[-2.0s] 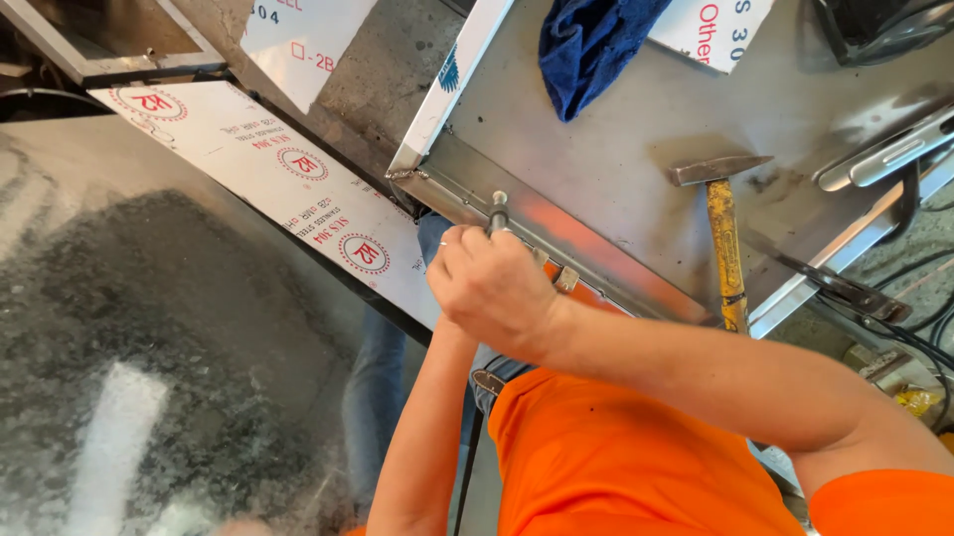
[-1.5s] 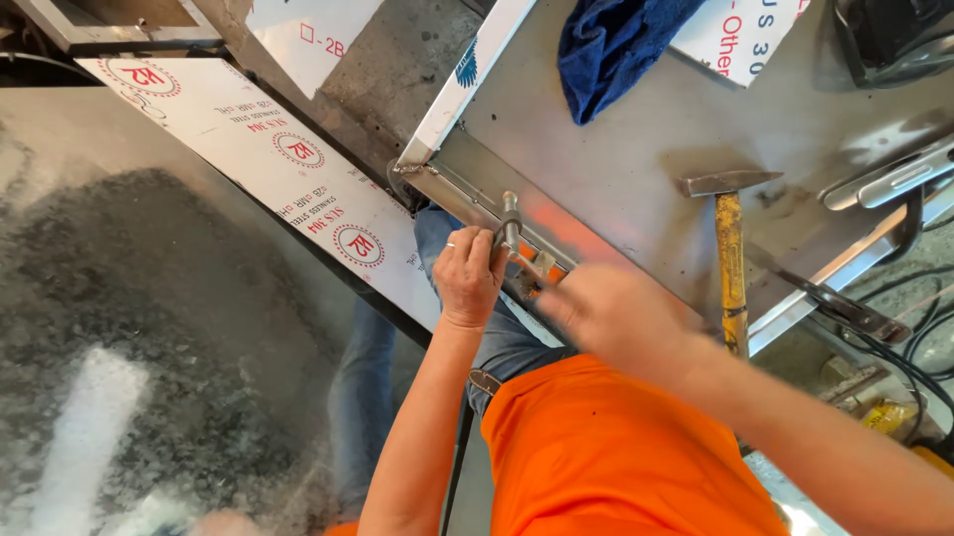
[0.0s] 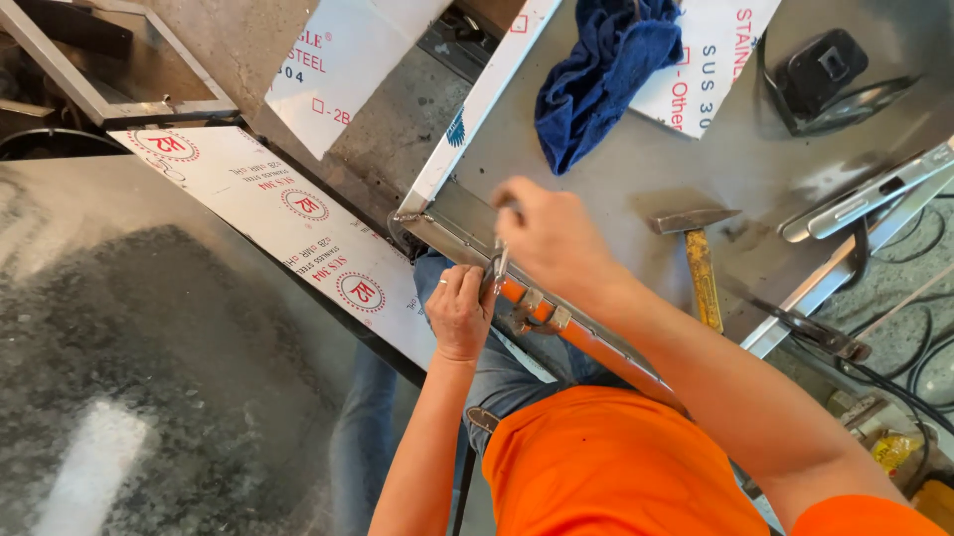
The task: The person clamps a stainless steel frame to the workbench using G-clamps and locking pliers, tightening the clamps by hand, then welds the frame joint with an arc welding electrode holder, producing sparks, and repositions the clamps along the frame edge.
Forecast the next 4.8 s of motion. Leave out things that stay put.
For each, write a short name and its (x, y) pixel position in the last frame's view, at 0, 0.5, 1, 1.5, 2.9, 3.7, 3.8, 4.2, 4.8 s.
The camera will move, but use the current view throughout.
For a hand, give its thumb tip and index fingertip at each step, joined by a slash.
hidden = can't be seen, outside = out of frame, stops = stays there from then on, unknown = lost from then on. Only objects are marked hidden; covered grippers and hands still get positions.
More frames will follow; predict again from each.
left hand: (494, 279)/(480, 271) (490, 285)/(484, 271) (506, 287)/(489, 281) (487, 296)/(480, 278) (499, 284)/(480, 268) (477, 236)/(481, 230) (477, 236)/(487, 237) (472, 236)/(484, 231) (470, 235)/(480, 231)
right hand: (504, 212)/(504, 209) (475, 317)/(473, 309) (563, 275)/(598, 291) (462, 251)/(479, 250) (467, 208)/(499, 213) (538, 323)/(544, 320) (540, 265)/(516, 229) (506, 258)/(482, 234) (509, 274)/(490, 252)

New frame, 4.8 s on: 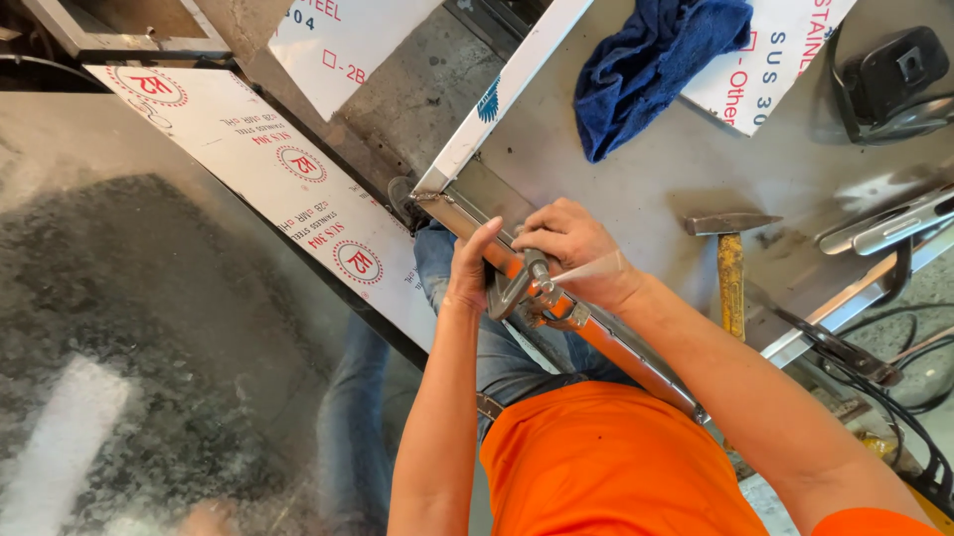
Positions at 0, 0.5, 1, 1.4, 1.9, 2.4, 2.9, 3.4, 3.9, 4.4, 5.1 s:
dark steel G-clamp: (522, 281) (528, 289) (543, 303) (541, 302) (528, 298) (512, 294) (528, 258) (532, 286) (506, 299) (528, 272) (543, 266)
left hand: (491, 222)/(501, 219) (495, 227)/(502, 219) (503, 234)/(516, 225) (495, 229)/(513, 224) (496, 233)/(514, 232) (469, 250)/(498, 259) (499, 303)/(477, 278) (515, 300)/(513, 296) (519, 300)/(512, 295) (488, 317)/(474, 311) (484, 278)/(480, 293)
right hand: (531, 270)/(513, 245) (539, 268)/(516, 237) (534, 271)/(532, 226) (541, 275)/(525, 243) (536, 257)/(542, 245) (536, 256)/(529, 239) (454, 264)/(454, 265) (605, 290)/(610, 291) (520, 375)/(534, 379) (556, 372)/(539, 290) (486, 315)/(515, 300)

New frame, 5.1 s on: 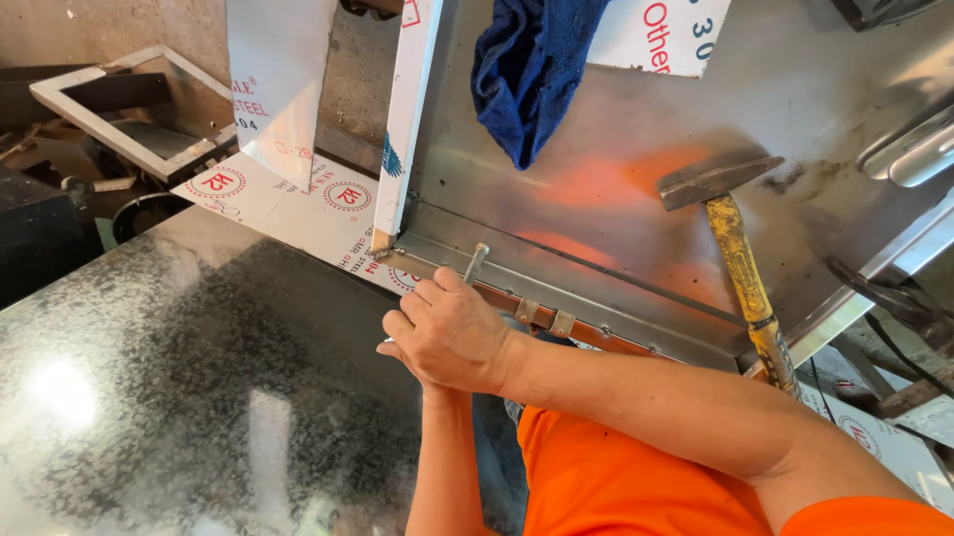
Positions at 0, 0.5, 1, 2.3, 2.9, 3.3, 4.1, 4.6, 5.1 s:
dark steel G-clamp: (471, 274) (467, 281) (467, 293) (452, 289) (444, 279) (440, 273) (430, 271) (433, 269) (443, 272)
left hand: (430, 292)/(432, 305) (440, 283)/(444, 298) (448, 275)/(453, 292) (403, 241)/(438, 232) (397, 232)/(428, 232) (392, 234)/(432, 233) (392, 235)/(431, 232) (394, 236)/(433, 228) (406, 242)/(438, 234)
right hand: (386, 355)/(412, 335) (388, 366)/(416, 349) (388, 354)/(366, 329) (487, 182)/(447, 141) (553, 280)/(552, 266) (582, 324)/(589, 290) (598, 313)/(601, 287) stops

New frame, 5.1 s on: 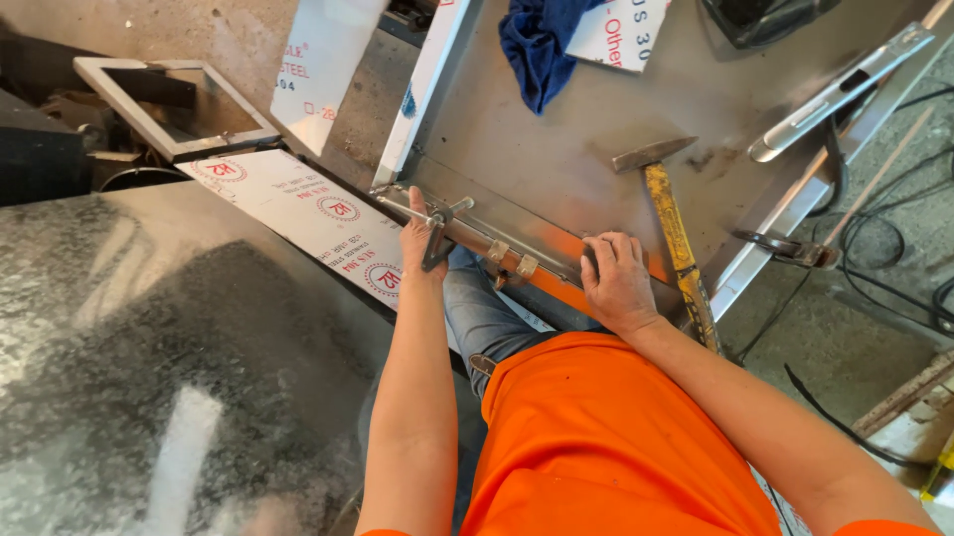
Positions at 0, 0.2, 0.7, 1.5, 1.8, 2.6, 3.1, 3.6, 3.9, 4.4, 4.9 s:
dark steel G-clamp: (438, 234) (437, 235) (439, 234) (444, 232) (445, 232) (445, 232) (444, 233) (422, 228) (402, 220) (400, 195) (413, 149)
welding electrode holder with rod: (790, 249) (790, 249) (790, 249) (790, 249) (790, 249) (790, 249) (790, 249) (790, 249) (790, 249) (771, 240) (831, 226)
left hand: (409, 194)/(438, 202) (413, 190)/(443, 203) (407, 191)/(441, 200) (409, 189)/(443, 200) (410, 189)/(441, 200) (411, 189)/(445, 200) (412, 192)/(444, 198) (408, 192)/(436, 208) (406, 188)/(432, 204) (396, 216)/(420, 215) (427, 237)/(448, 243)
right hand: (585, 261)/(587, 238) (585, 262)/(587, 239) (587, 261)/(589, 238) (590, 260)/(591, 239) (591, 261)/(592, 240) (592, 261)/(593, 241) (586, 262)/(590, 239) (483, 188)/(461, 151) (509, 207)/(509, 190) (743, 271)/(772, 256) (802, 238)/(832, 222)

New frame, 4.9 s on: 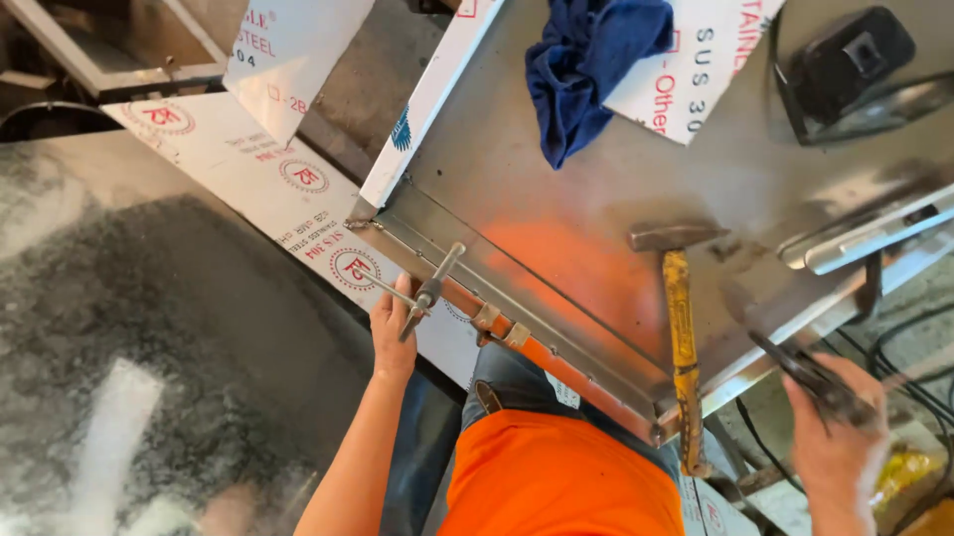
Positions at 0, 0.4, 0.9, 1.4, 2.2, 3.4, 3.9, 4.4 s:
welding electrode holder with rod: (823, 387) (809, 381) (785, 338) (763, 260) (602, 211) (585, 201) (579, 205) (576, 203)
left hand: (401, 280)/(423, 286) (416, 328)/(427, 331) (515, 210)/(457, 192) (628, 275)/(605, 276) (537, 248)/(512, 226) (551, 237)/(508, 227) (543, 234)/(511, 223) (539, 233)/(510, 222)
right hand: (789, 381)/(822, 376) (810, 382)/(790, 351) (790, 354)/(783, 292) (780, 264)/(745, 255) (625, 230)/(604, 170) (601, 212)/(582, 166) stops

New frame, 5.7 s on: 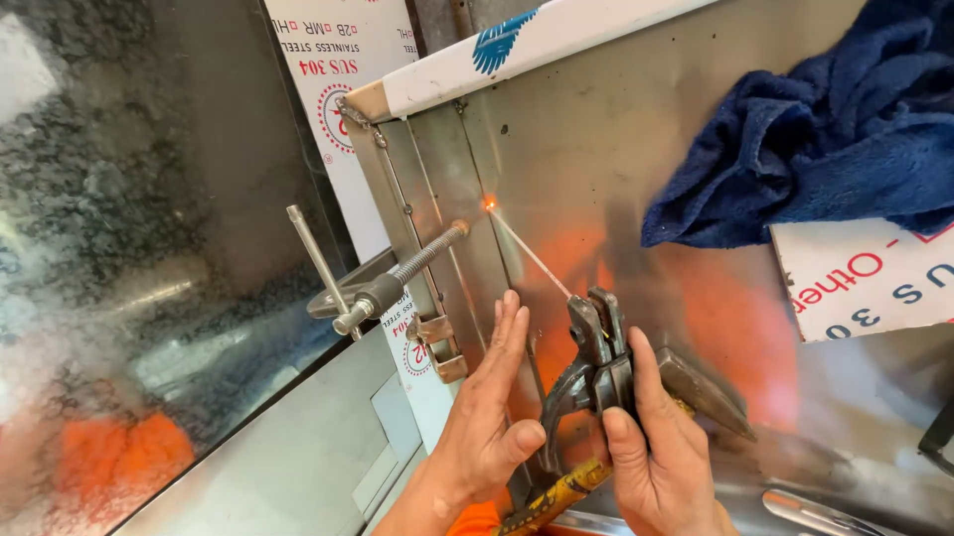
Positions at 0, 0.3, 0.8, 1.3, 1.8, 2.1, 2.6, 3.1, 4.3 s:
welding electrode holder with rod: (604, 368) (605, 363) (634, 395) outside outside outside outside stops
silver locking pliers: (438, 348) (438, 348) (438, 348) (438, 348) (438, 348) (438, 348) (438, 348) (373, 337) (276, 403)
yellow-handled hammer: (587, 476) (587, 476) (587, 476) (587, 476) (587, 476) (587, 476) (587, 476) (587, 476) (569, 447)
left hand: (532, 431)/(516, 307) (533, 426)/(517, 307) (535, 428)/(511, 303) (537, 403)/(499, 301) (528, 452)/(485, 347) (493, 455)/(463, 355) (337, 343)/(327, 296) (347, 355)/(335, 339) (279, 400)/(257, 389)
right hand: (611, 414)/(639, 339) (613, 412)/(638, 336) (639, 444)/(677, 365) outside outside outside outside outside outside

